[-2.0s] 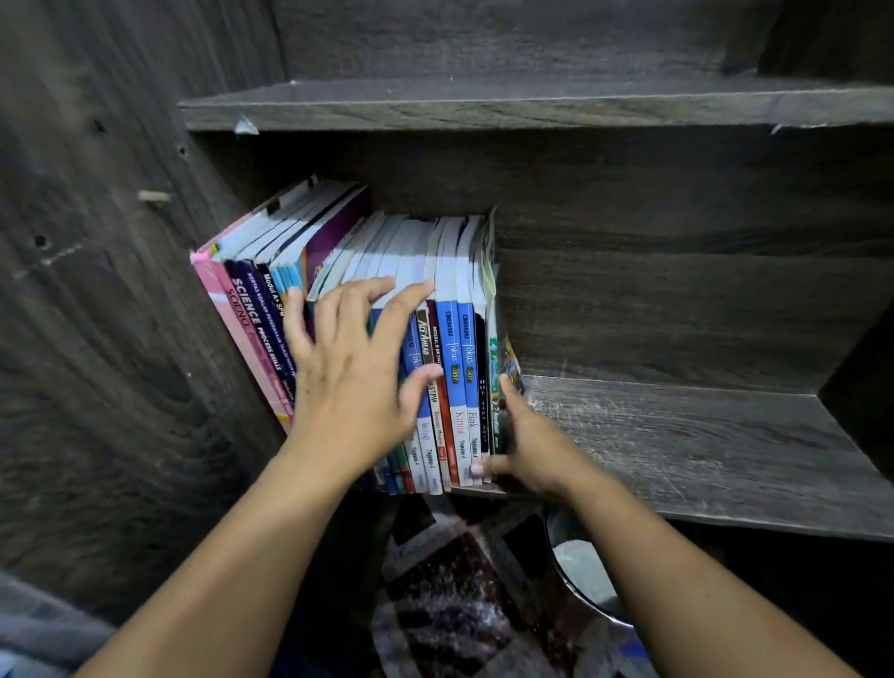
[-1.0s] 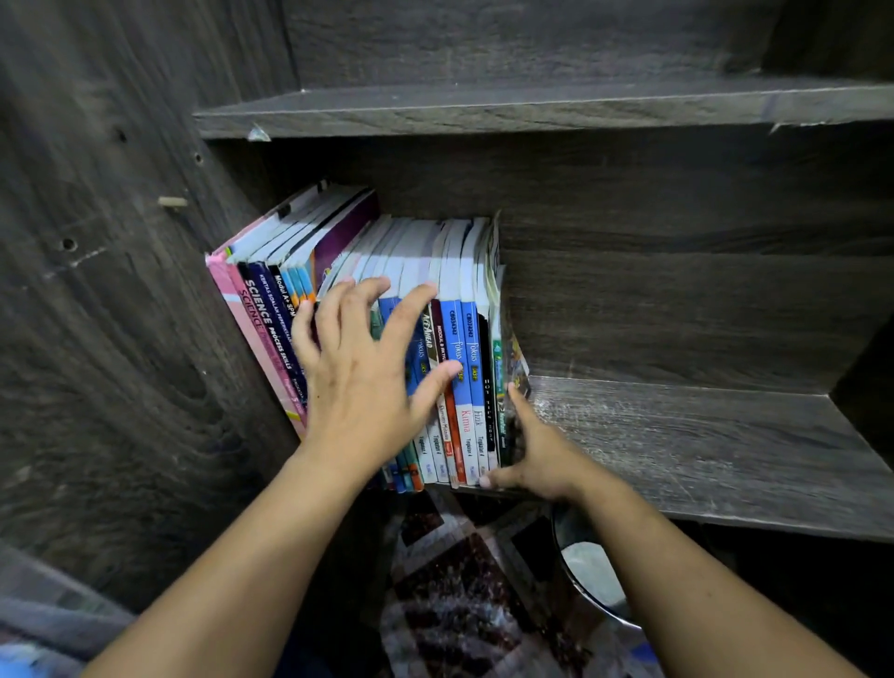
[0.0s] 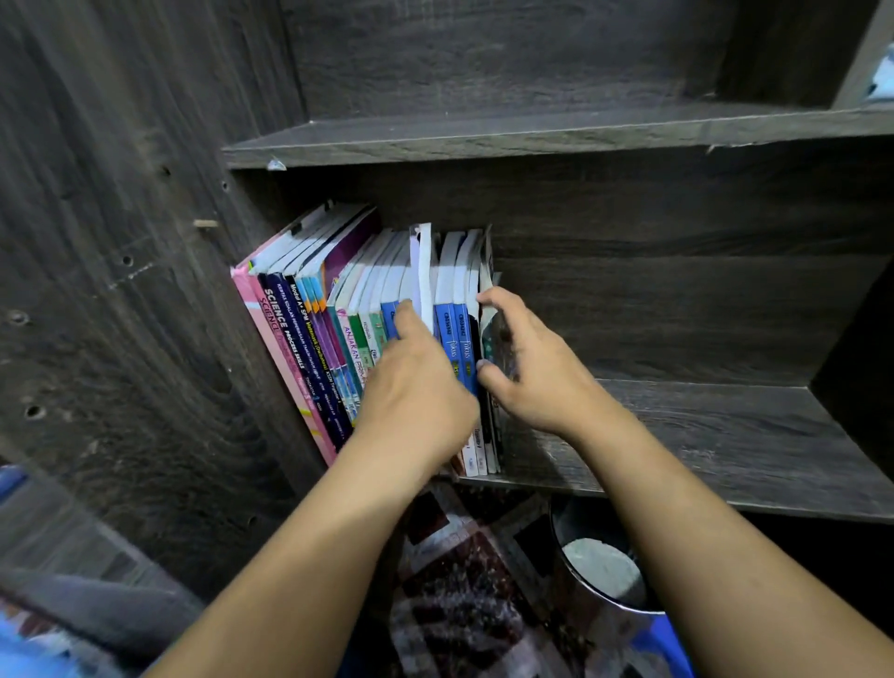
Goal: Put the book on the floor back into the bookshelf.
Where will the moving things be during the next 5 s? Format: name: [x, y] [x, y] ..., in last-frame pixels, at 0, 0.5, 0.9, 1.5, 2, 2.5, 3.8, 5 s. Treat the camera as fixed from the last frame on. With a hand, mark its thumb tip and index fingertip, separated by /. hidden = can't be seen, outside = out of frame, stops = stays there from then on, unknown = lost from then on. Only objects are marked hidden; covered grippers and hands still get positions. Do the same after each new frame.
red Matematik workbook bundle: [423, 287] [424, 275] [428, 444] [438, 484] [470, 451] [495, 387] [471, 400] [471, 400]
black Hot Tips book: [487, 412] [487, 412] [487, 412] [507, 442] [558, 347] [568, 343] [482, 384] [482, 384]
left hand: [457, 384]/[409, 303] [436, 353]/[415, 260] [410, 401]/[399, 283] [424, 440]/[447, 327] [460, 380]/[476, 262] [484, 291]/[477, 255] [388, 342]/[293, 295] [438, 329]/[404, 269]
right hand: [483, 362]/[478, 290] [471, 340]/[474, 296] [474, 329]/[487, 300] [466, 336]/[460, 291] [560, 340]/[614, 263] [551, 349]/[639, 284] [463, 456]/[504, 364] [454, 437]/[491, 324]

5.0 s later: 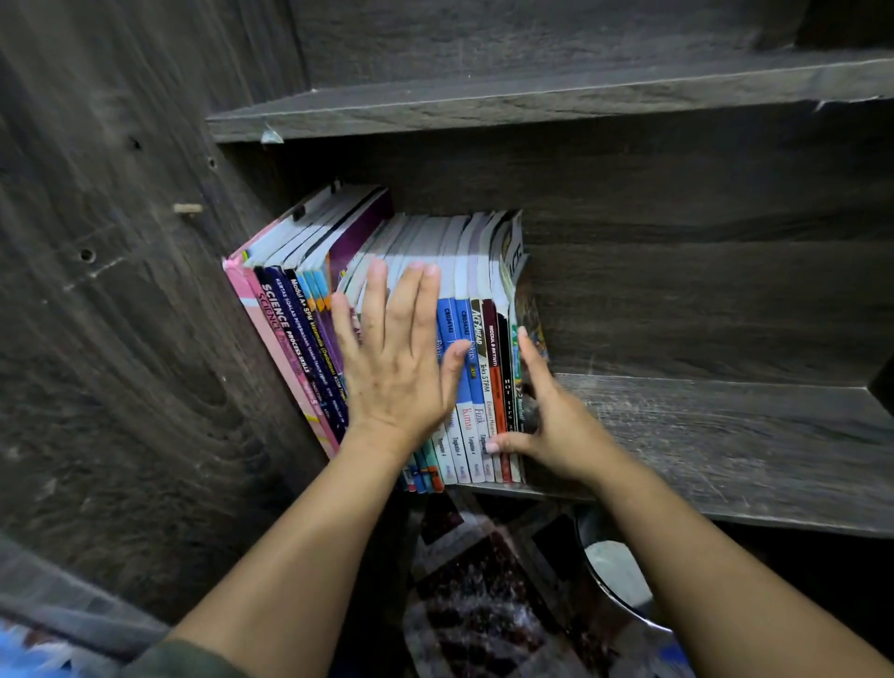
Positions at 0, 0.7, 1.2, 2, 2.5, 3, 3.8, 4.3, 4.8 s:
colourful comic with teal spine: [527, 350] [527, 350] [527, 350] [621, 388] [664, 444] [835, 536] hidden hidden hidden
left hand: [463, 330]/[423, 260] [480, 336]/[428, 286] [512, 346]/[425, 289] [485, 339]/[434, 285] [550, 372]/[504, 303] outside unknown
right hand: [479, 449]/[522, 323] [530, 359]/[533, 348] [527, 354]/[536, 309] [653, 420]/[625, 382] [760, 493]/[728, 437] outside unknown

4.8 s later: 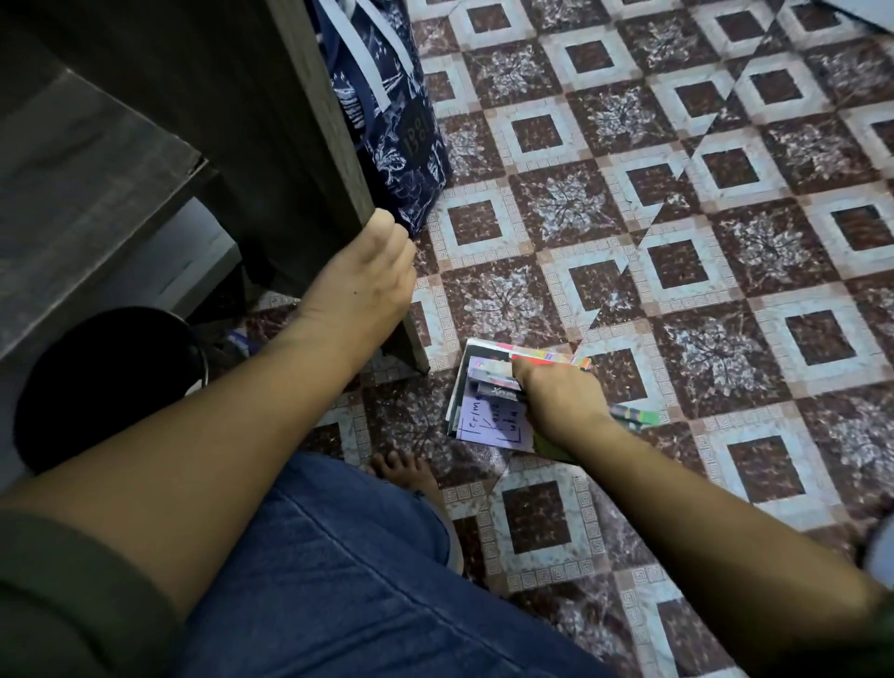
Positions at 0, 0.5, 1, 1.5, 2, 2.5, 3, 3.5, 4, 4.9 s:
bundle of comics with red-edged back cover: [524, 384] [379, 364] outside outside outside stops
purple-green novel bundled with orange-spined book: [492, 417] [492, 417] [492, 417] [492, 417] [524, 403] [529, 405] [524, 371] [516, 380] [196, 283] outside
left hand: [387, 275]/[377, 268] [311, 366]/[317, 331] outside outside [390, 277]/[370, 310] unknown
right hand: [544, 394]/[525, 372] [358, 391]/[376, 353] outside outside [488, 453]/[491, 399] [525, 439]/[498, 399] [510, 386]/[527, 353] [510, 398]/[519, 369] [95, 344]/[12, 259] [410, 411]/[405, 396]

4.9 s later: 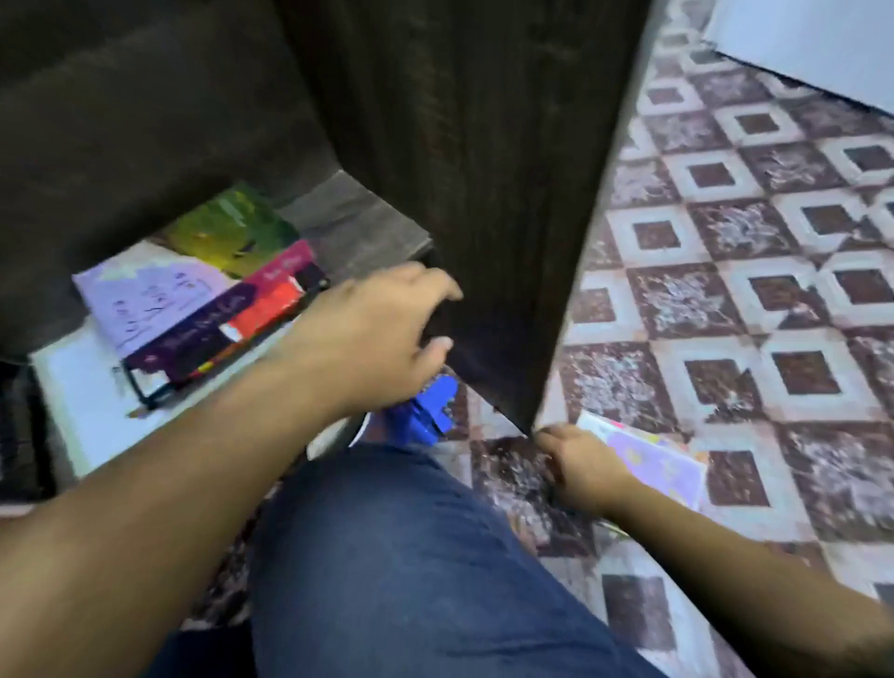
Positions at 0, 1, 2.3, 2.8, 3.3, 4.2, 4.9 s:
bundle of lilac and white books: [645, 464] [637, 463] [631, 451] [618, 442] [454, 372] [180, 256] [222, 255]
blue paperback with colourful back cover: hidden hidden [608, 487] [608, 487] [608, 487] hidden [637, 467]
left hand: [449, 336]/[455, 293] [554, 344]/[523, 363] unknown
right hand: [539, 464]/[532, 450] [630, 491]/[611, 447] [654, 456]/[642, 427] [639, 461]/[643, 434] [490, 393]/[475, 352] [260, 276]/[207, 230] [585, 509]/[594, 483]

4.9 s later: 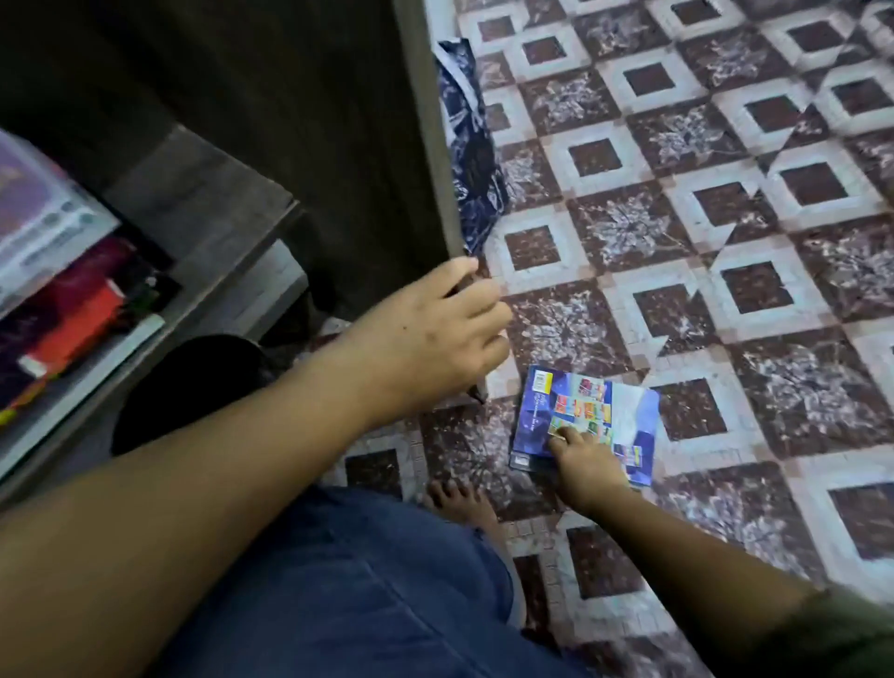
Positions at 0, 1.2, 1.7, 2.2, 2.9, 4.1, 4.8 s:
blue paperback with colourful back cover: [587, 422] [569, 358] [579, 406] [564, 395] outside outside hidden
dark paperback bundle with yellow spine: hidden [560, 375] [563, 415] [558, 415] hidden hidden hidden
left hand: [476, 319]/[467, 328] [469, 320]/[463, 345] [450, 336]/[443, 362] [494, 410]/[515, 333] outside unknown
right hand: [540, 472]/[548, 442] [573, 379]/[574, 359] [587, 424]/[578, 401] [578, 418]/[575, 395] outside outside unknown

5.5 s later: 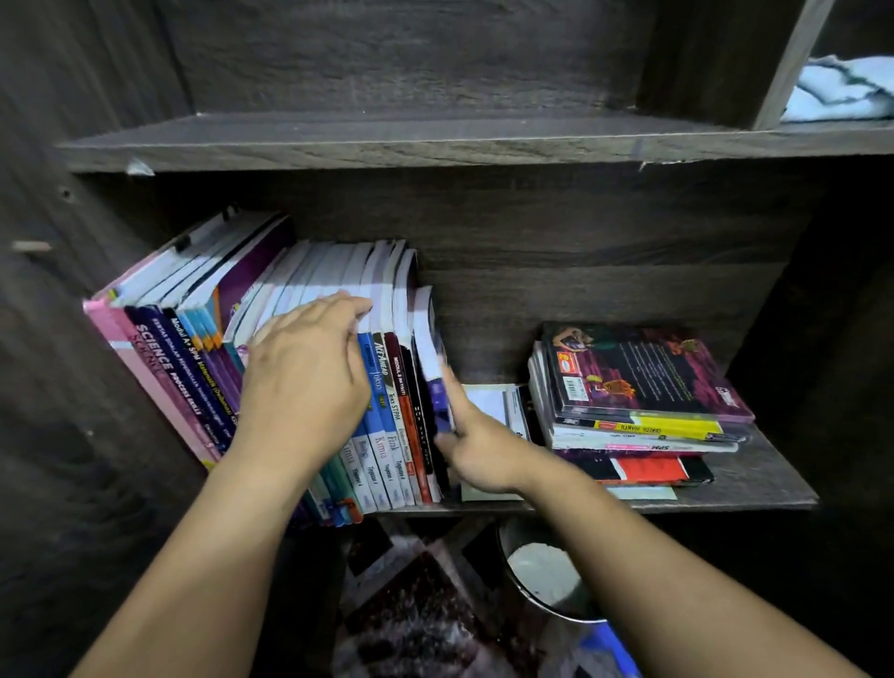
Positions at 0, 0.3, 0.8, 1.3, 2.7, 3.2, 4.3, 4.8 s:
thin white booklet with pale green border: [486, 408] [486, 408] [486, 408] [487, 432] [527, 399] [514, 341] [459, 382] [384, 493]
left hand: [346, 330]/[362, 293] [401, 335]/[388, 302] [416, 351]/[383, 308] [426, 341]/[385, 310] [442, 378]/[418, 357] [429, 384]/[418, 352] [431, 401]/[417, 323] [333, 441]/[340, 371]
right hand: [431, 425]/[431, 352] [447, 440]/[434, 366] [552, 432]/[549, 387] [495, 482]/[473, 444] [549, 424]/[530, 365] [547, 301]/[553, 246] [490, 418]/[460, 379] [440, 373]/[411, 293]

